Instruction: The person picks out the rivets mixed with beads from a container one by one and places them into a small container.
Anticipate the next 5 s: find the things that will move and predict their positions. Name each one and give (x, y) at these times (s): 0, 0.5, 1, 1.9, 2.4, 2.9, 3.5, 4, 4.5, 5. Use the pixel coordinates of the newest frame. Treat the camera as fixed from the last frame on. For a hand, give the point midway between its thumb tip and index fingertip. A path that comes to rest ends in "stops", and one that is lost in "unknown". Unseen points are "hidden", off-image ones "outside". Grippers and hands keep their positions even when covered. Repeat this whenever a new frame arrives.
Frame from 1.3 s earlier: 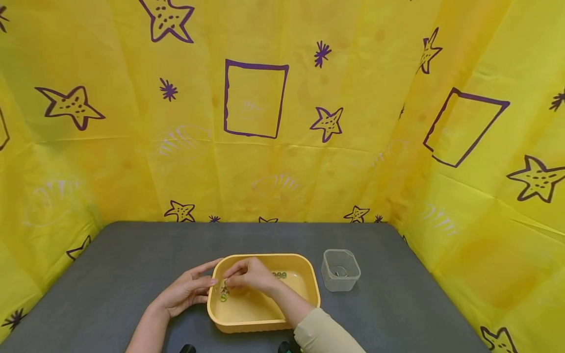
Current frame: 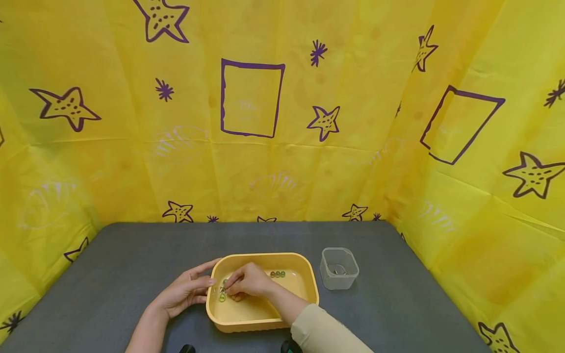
small metal rivet: (225, 290) (225, 291) (225, 290) (231, 282) (232, 278) (237, 269) (250, 259) (264, 252) (283, 244) (301, 241)
right hand: (219, 295) (220, 295) (220, 295) (226, 280) (227, 272) (232, 264) (245, 256) (261, 250) (280, 242) (300, 240)

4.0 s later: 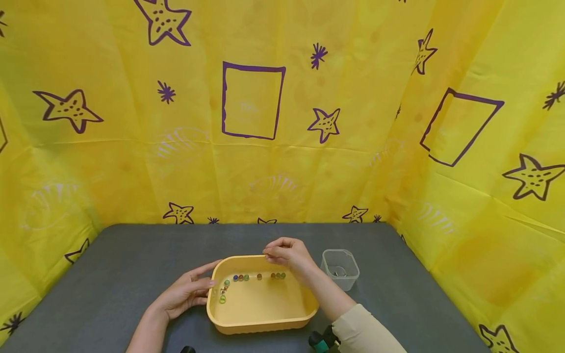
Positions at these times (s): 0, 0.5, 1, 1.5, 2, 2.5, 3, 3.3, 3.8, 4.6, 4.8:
small metal rivet: (265, 253) (283, 245) (301, 243) (323, 242) (337, 245) (341, 247) (343, 248) hidden hidden hidden hidden
right hand: (262, 251) (281, 243) (300, 242) (324, 241) (338, 243) (341, 247) (343, 248) (342, 248) (335, 246) (313, 245) (304, 246)

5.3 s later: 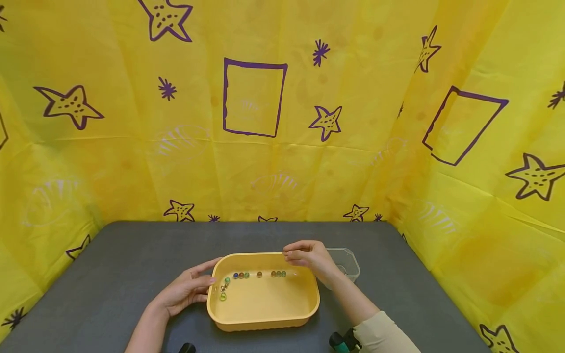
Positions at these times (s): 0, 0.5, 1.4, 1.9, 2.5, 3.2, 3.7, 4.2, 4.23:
right hand: (282, 254) (264, 258) (237, 267) (223, 273) (221, 283) (220, 290) (223, 291) (224, 295) (224, 296)

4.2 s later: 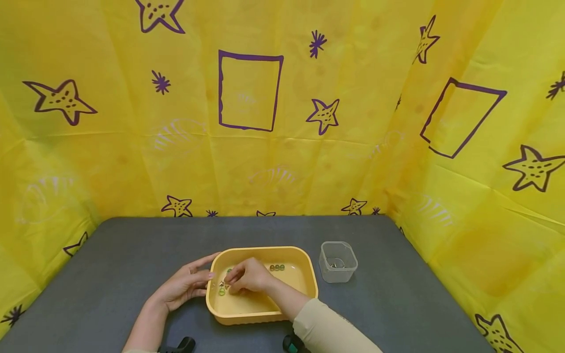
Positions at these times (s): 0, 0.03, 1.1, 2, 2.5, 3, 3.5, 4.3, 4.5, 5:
small metal rivet: (225, 283) (225, 283) (227, 286) (230, 285) (230, 285) (230, 285) (227, 280) (231, 263) (233, 260) (244, 254)
right hand: (222, 291) (223, 291) (222, 293) (226, 294) (224, 294) (224, 291) (223, 280) (226, 260) (227, 259) (242, 253)

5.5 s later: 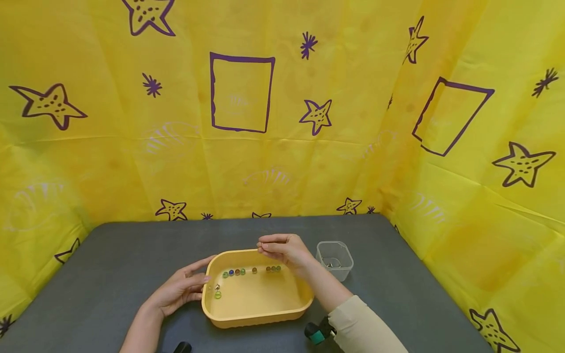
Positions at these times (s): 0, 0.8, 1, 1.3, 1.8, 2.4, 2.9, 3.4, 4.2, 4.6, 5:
small metal rivet: (259, 245) (297, 235) (306, 235) (318, 236) (329, 238) (333, 240) (333, 240) hidden hidden hidden hidden
right hand: (256, 245) (297, 235) (305, 235) (317, 236) (328, 238) (332, 239) (332, 238) (332, 237) (331, 236) (328, 235) (320, 236)

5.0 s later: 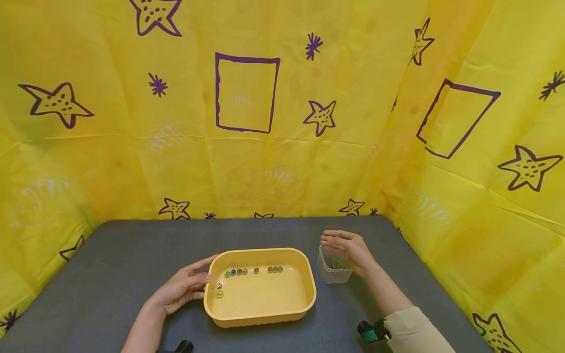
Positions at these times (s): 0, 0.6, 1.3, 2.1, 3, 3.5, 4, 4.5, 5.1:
right hand: (323, 237) (307, 243) (282, 253) (254, 260) (222, 264) (215, 270) (215, 279) (213, 285) (214, 290)

